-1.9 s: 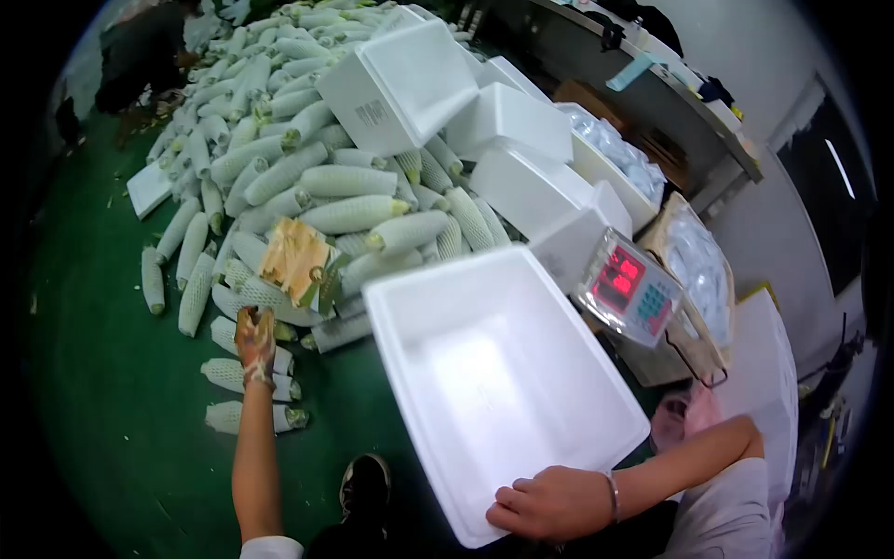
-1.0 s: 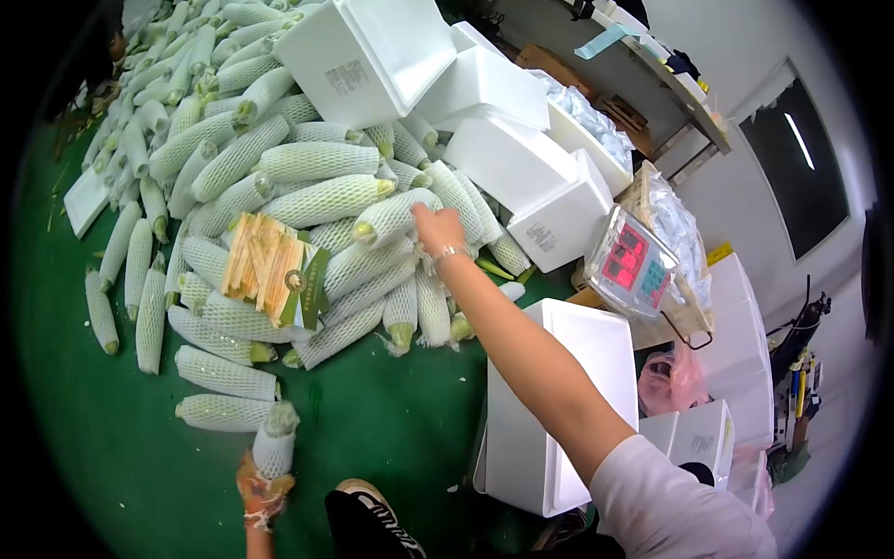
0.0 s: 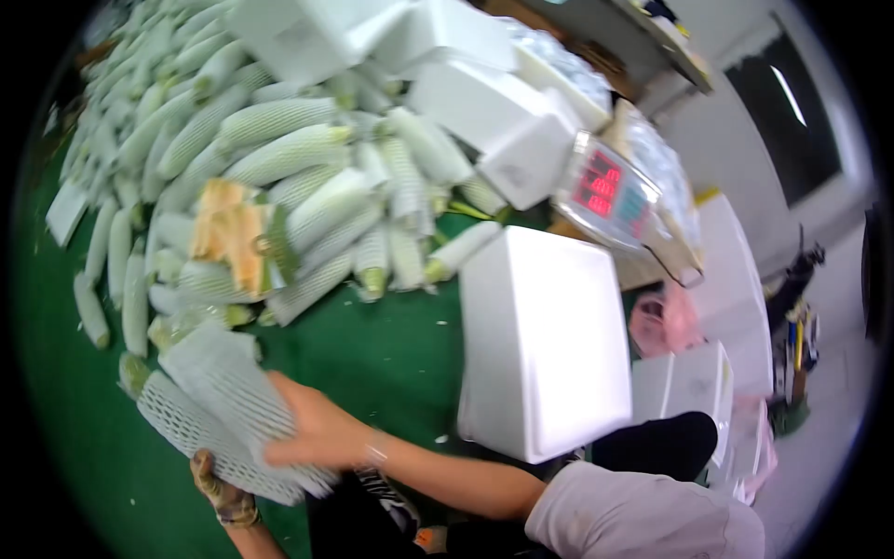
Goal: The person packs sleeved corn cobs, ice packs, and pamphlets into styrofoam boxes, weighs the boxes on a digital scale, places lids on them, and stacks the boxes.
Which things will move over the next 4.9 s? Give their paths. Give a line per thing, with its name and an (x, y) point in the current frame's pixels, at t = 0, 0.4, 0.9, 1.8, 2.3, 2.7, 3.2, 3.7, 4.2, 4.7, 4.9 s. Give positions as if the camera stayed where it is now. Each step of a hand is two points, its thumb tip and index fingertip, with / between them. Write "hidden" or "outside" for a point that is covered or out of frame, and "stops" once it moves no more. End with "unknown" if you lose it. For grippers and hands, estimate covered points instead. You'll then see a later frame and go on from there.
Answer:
stack of orange and green pamphlets: (240, 235) (240, 235) (240, 235) (240, 235) (253, 268) (311, 385) stops
corn cob in foam net sleeve: (203, 436) (594, 325) (561, 349) hidden hidden hidden hidden hidden hidden hidden hidden
corn cob in foam net sleeve: (237, 394) (623, 328) (580, 365) (562, 362) (546, 359) (546, 359) (546, 359) hidden hidden hidden hidden
corn cob in foam net sleeve: hidden hidden hidden (189, 242) (189, 242) (189, 242) (193, 241) (210, 397) (228, 399) (603, 337) (586, 344)
corn cob in foam net sleeve: hidden hidden hidden hidden (213, 211) (213, 211) (278, 265) (218, 281) (239, 360) (641, 350) (612, 354)
left hand: (206, 459)/(213, 434) (619, 317)/(600, 312) (563, 356)/(559, 312) (152, 271)/(142, 273) (218, 259)/(225, 244) (278, 371)/(257, 361) (184, 222)/(183, 231) (205, 396)/(201, 389) (215, 404)/(222, 395) (602, 348)/(595, 344) (603, 345)/(581, 329)
right hand: (269, 453)/(256, 387) (628, 337)/(607, 323) (586, 384)/(606, 346) (185, 313)/(174, 282) (281, 275)/(307, 272) (308, 360)/(328, 327) (282, 254)/(275, 251) (215, 364)/(206, 330) (223, 365)/(225, 351) (645, 348)/(626, 341) (618, 342)/(603, 339)

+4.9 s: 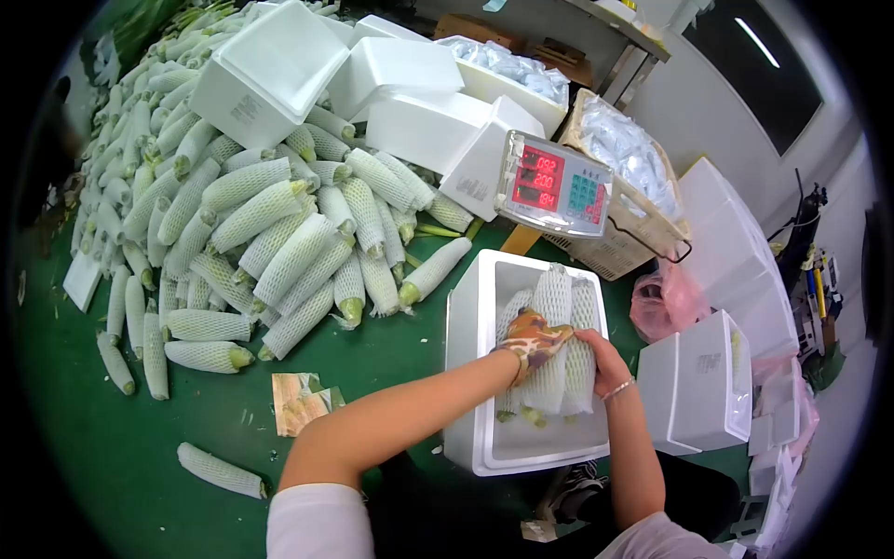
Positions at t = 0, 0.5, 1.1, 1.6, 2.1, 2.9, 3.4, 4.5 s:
corn cob in foam net sleeve: (548, 340) (511, 348) (506, 335) stops
corn cob in foam net sleeve: (295, 259) (295, 259) (295, 259) (261, 299) (247, 417) (221, 388) (584, 362) (531, 423)
corn cob in foam net sleeve: (335, 210) (335, 210) (335, 210) (330, 209) (372, 185) (638, 397) (564, 430) hidden
left hand: (564, 338)/(544, 326) (533, 320)/(492, 302) (532, 354)/(530, 344) (259, 308)/(260, 300) (252, 450)/(257, 443) (233, 465)/(194, 416) (611, 400)/(573, 378) (337, 409)/(324, 380)
right hand: (579, 333)/(567, 333) (562, 327)/(579, 299) (521, 276)/(525, 233) (329, 238)/(347, 219) (390, 188)/(396, 197) (666, 410)/(642, 384) (589, 439)/(575, 393) (590, 435)/(574, 394)

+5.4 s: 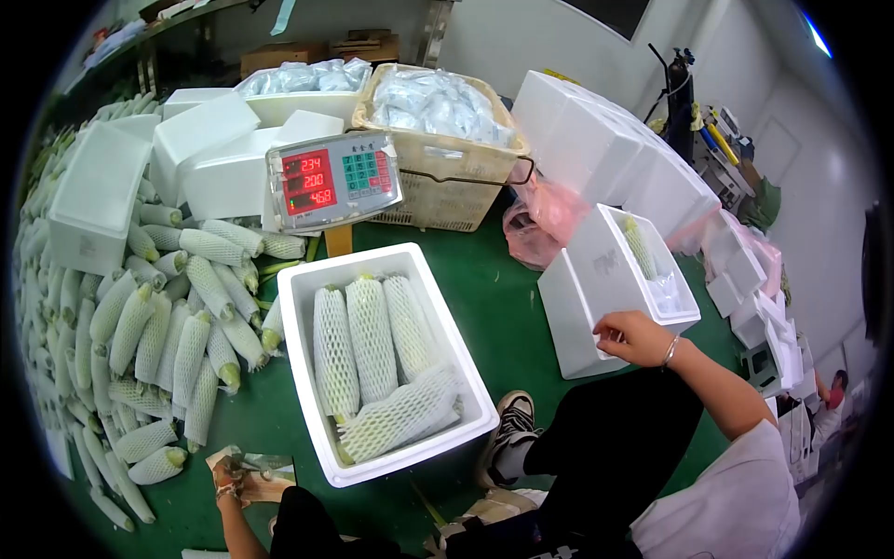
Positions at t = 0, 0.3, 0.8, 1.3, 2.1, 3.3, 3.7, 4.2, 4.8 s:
white styrofoam box: (384, 361) (384, 361) (384, 361) (384, 361) (384, 361) (384, 361) (384, 361) (384, 357) (465, 331)
orange and green pamphlet: hidden hidden hidden (180, 417) hidden (356, 307) stops
white and blue ice pack: hidden hidden hidden hidden hidden (380, 342) (365, 385) (720, 220) (720, 220)
left hand: (245, 469)/(235, 463) (226, 463)/(223, 464) (229, 481)/(223, 478) (154, 468)/(151, 460) (396, 375)/(396, 343) (333, 273)/(328, 253) (280, 271)/(278, 263) (241, 363)/(232, 351) (463, 411)/(485, 401)
right hand: (604, 345)/(603, 335) (516, 366)/(505, 352) (236, 461)/(232, 453) (185, 390)/(186, 381) (489, 123)/(495, 102) (410, 290)/(397, 295) (396, 374)/(385, 334) (373, 473)/(370, 428) (570, 452)/(570, 419)

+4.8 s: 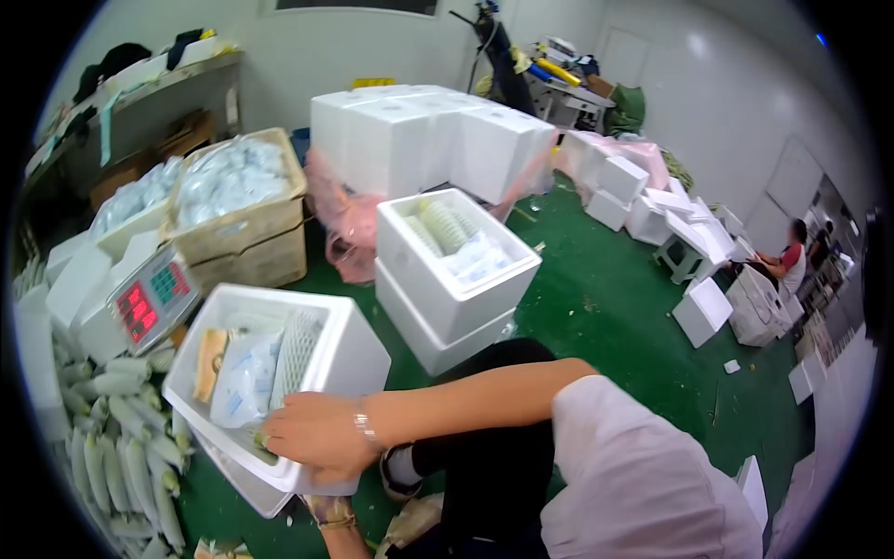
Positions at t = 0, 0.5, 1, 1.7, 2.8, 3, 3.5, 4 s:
white styrofoam box: (277, 384) (472, 189) (465, 202) hidden hidden hidden hidden (420, 238)
white styrofoam box: (39, 363) (39, 363) (39, 363) (39, 363) (51, 329) (67, 446) (232, 413) (226, 403)
left hand: (292, 454)/(312, 438) (440, 231)/(451, 239) (226, 392)/(220, 398) outside outside unknown
right hand: (315, 478)/(291, 451) (516, 183)/(527, 195) (502, 202)/(508, 215) (76, 435)/(61, 419) (58, 418)/(58, 412) (91, 481)/(82, 477) (267, 406)/(258, 421) (131, 480)/(142, 474)

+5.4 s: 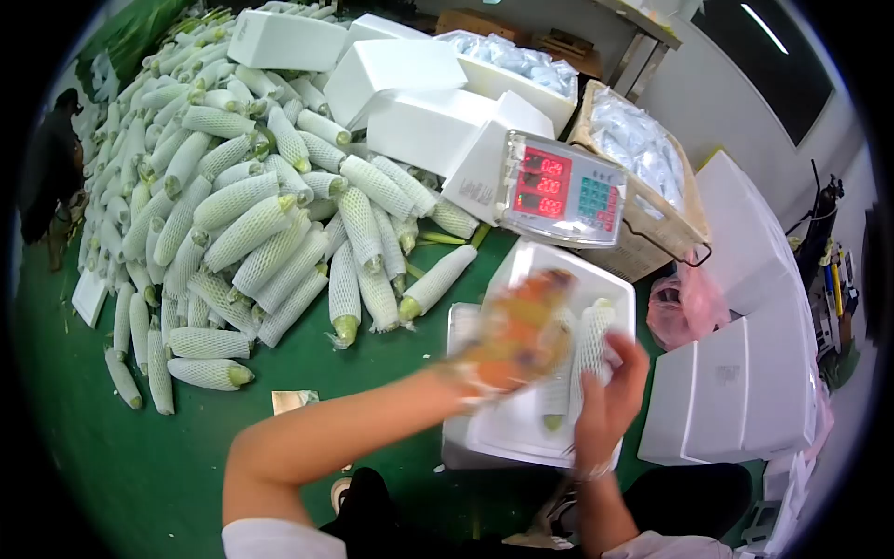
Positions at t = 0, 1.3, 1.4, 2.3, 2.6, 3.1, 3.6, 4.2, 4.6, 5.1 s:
corn cob in foam net sleeve: hidden (300, 388) (305, 386) (276, 330) (277, 331) (268, 360) (291, 345) (583, 316) (533, 307) (531, 312)
corn cob in foam net sleeve: (376, 291) (376, 291) (369, 279) (341, 292) (328, 314) (328, 314) (319, 335) (638, 332) (573, 334) (571, 345)
corn cob in foam net sleeve: (439, 279) (439, 279) (439, 279) (439, 279) (440, 279) (377, 299) (390, 327) stops
left hand: (557, 341)/(556, 286) (292, 379)/(299, 367) (297, 368)/(302, 363) (276, 346)/(277, 335) (267, 333)/(272, 323) (266, 358)/(270, 354) (293, 351)/(295, 342) (561, 366)/(566, 326) (552, 324)/(547, 327) (549, 316)/(522, 300)
right hand: (589, 375)/(615, 338) (339, 331)/(357, 313) (362, 297)/(388, 283) (331, 297)/(354, 292) (420, 278)/(456, 282) (374, 322)/(394, 301) (308, 349)/(319, 340) (616, 365)/(608, 333) (575, 331)/(612, 308) (562, 349)/(599, 303)

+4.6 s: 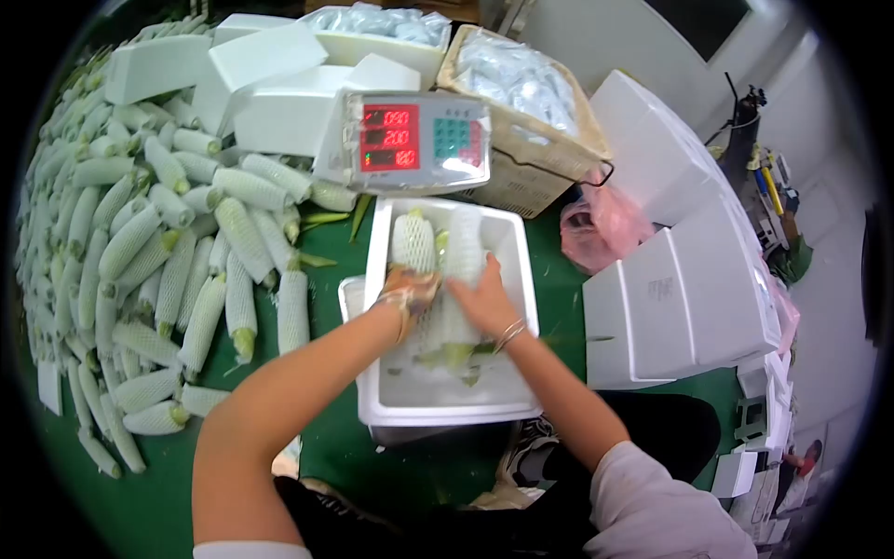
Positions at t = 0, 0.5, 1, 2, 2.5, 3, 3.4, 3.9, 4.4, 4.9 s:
corn cob in foam net sleeve: (462, 284) (459, 296) (632, 269) (480, 287) (490, 288) (485, 282) (581, 208) (480, 271) (474, 286) (474, 286)
left hand: (436, 278)/(436, 282) (432, 270)/(403, 260) (598, 369)/(586, 333) (456, 330)/(454, 319) (443, 266)/(431, 262) (429, 253)/(422, 248) (495, 256)/(490, 255) (378, 271)/(368, 257) (225, 423)/(223, 418) (237, 416)/(224, 419)
right hand: (459, 281)/(498, 247) (447, 302)/(478, 245) (657, 262)/(670, 226) (468, 282)/(497, 274) (487, 270)/(506, 271) (487, 266)/(510, 256) (578, 202)/(599, 183) (472, 295)/(499, 246) (448, 401)/(441, 403) (448, 373)/(448, 373)

